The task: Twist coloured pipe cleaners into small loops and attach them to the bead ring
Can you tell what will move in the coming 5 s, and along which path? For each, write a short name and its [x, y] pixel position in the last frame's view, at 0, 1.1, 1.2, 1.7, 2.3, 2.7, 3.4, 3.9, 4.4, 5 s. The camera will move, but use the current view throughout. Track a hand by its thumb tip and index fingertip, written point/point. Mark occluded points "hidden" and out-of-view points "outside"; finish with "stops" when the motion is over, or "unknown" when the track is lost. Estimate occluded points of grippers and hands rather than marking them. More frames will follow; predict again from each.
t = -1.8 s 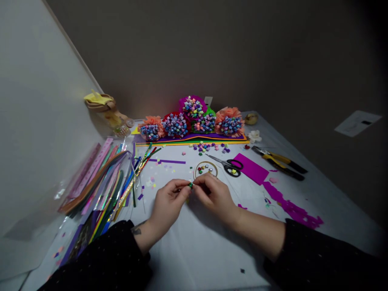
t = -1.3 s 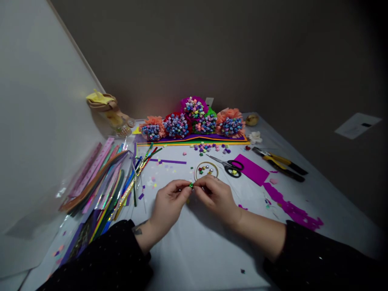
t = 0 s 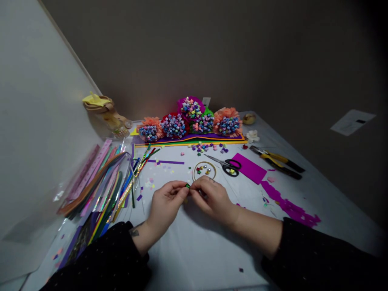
small green foil paper star: [188, 187] [189, 192] [189, 190] [188, 187] [189, 188] [189, 193] [188, 189] [188, 188] [187, 189] [202, 171]
right hand: [194, 191]/[192, 194] [194, 192]/[192, 197] [194, 191]/[192, 197] [194, 191]/[191, 194] [195, 189]/[192, 193] [194, 193]/[191, 199] [195, 189]/[192, 192] [195, 190]/[192, 191] [191, 193]/[184, 191] [212, 161]/[210, 166]

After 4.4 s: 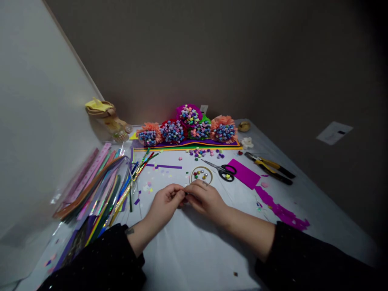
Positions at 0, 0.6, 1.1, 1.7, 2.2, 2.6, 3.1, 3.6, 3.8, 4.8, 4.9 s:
small green foil paper star: [185, 193] [199, 176] stops
shiny blue paper strip: hidden hidden hidden hidden [126, 173] [119, 177] [188, 204] [188, 210] [194, 211] [200, 241] [199, 241]
left hand: [185, 191]/[186, 194] [185, 190]/[187, 190] [190, 198]/[193, 197] [129, 180]/[128, 180] [131, 178]/[126, 181] [123, 179]/[120, 170] [197, 191]/[189, 185] [194, 191]/[189, 191] [197, 194]/[191, 190] [192, 195]/[192, 196] [192, 195]/[192, 194]
right hand: [188, 196]/[182, 194] [209, 166]/[207, 170] [210, 165]/[206, 170] [207, 168]/[205, 172] [209, 167]/[206, 172] [208, 167]/[206, 172] [195, 185]/[194, 186] [194, 182]/[202, 189] [194, 185]/[202, 191] [193, 208]/[200, 209] [193, 208]/[200, 210]

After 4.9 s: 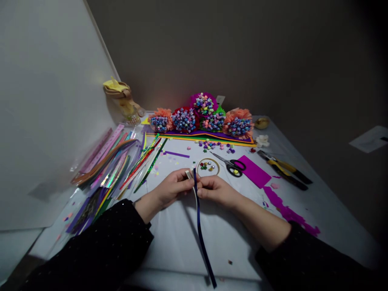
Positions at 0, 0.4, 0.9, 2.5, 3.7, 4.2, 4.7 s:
shiny blue paper strip: [199, 225] [198, 226] [201, 222] [206, 168] [196, 173] [198, 177] [192, 183]
shiny blue paper strip: [190, 179] [190, 179] [198, 184] [125, 173] stops
left hand: [197, 182]/[197, 181] [197, 185]/[195, 184] [198, 185]/[198, 185] [106, 144]/[92, 131] [192, 176]/[191, 182] [197, 177]/[195, 179] [200, 185]/[194, 172]
right hand: [197, 193]/[203, 197] [195, 192]/[202, 196] [191, 188]/[194, 188] [223, 160]/[225, 164] [207, 171]/[202, 173] [199, 177]/[202, 178] [197, 187]/[195, 182]

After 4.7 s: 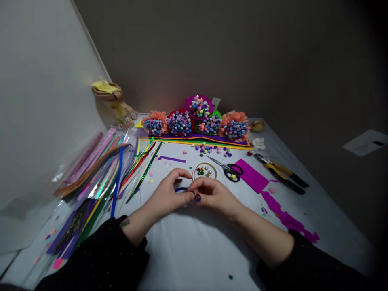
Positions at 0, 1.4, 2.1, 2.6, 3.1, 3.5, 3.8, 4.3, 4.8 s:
shiny blue paper strip: [189, 192] [193, 185] [191, 182] [191, 187] [185, 212] [187, 198] [186, 191] [190, 189] [191, 187]
left hand: [197, 194]/[190, 180] [190, 188]/[191, 192] [190, 187]/[192, 192] [188, 184]/[186, 190] [178, 176]/[178, 180] [178, 178]/[180, 181] [181, 179]/[182, 181] [181, 185]/[184, 188] [183, 185]/[186, 187]
right hand: [194, 198]/[192, 191] [196, 188]/[199, 191] [194, 188]/[199, 191] [197, 191]/[195, 198] [198, 212]/[182, 217] [192, 203]/[192, 193] [193, 192]/[192, 188] [188, 194]/[188, 204] [189, 191]/[194, 195]

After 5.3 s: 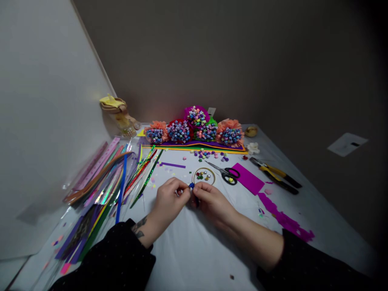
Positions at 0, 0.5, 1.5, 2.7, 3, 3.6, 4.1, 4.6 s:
shiny blue paper strip: [192, 188] [192, 188] [195, 196] [192, 179] [193, 180] [198, 179] [201, 178] [203, 180]
left hand: [185, 190]/[188, 193] [185, 190]/[188, 190] [189, 193]/[194, 198] [187, 187]/[190, 193] [186, 187]/[189, 191] [189, 191]/[191, 197] stops
right hand: [193, 189]/[196, 195] [192, 189]/[197, 193] [203, 179]/[199, 177] [193, 191]/[197, 193] [192, 190]/[196, 192] [195, 187]/[194, 185] [193, 188]/[195, 190] [196, 184]/[198, 188]

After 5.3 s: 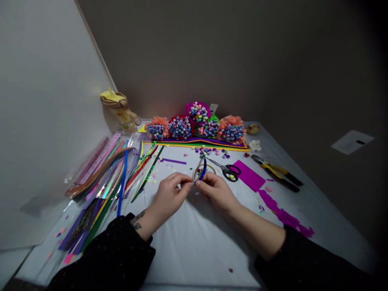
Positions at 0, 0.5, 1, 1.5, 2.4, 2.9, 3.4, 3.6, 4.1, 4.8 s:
shiny blue paper strip: [202, 173] [198, 174] [194, 173] [196, 175] [191, 172] [190, 173] [192, 175] [194, 176] [190, 174] [189, 172]
left hand: [190, 184]/[193, 184] [189, 183]/[192, 185] [191, 184]/[194, 186] [194, 190]/[195, 195] [193, 185]/[193, 189] [190, 184]/[190, 188] [194, 189]/[194, 195] [195, 195]/[195, 203] [191, 190]/[193, 195] [192, 185]/[192, 191]

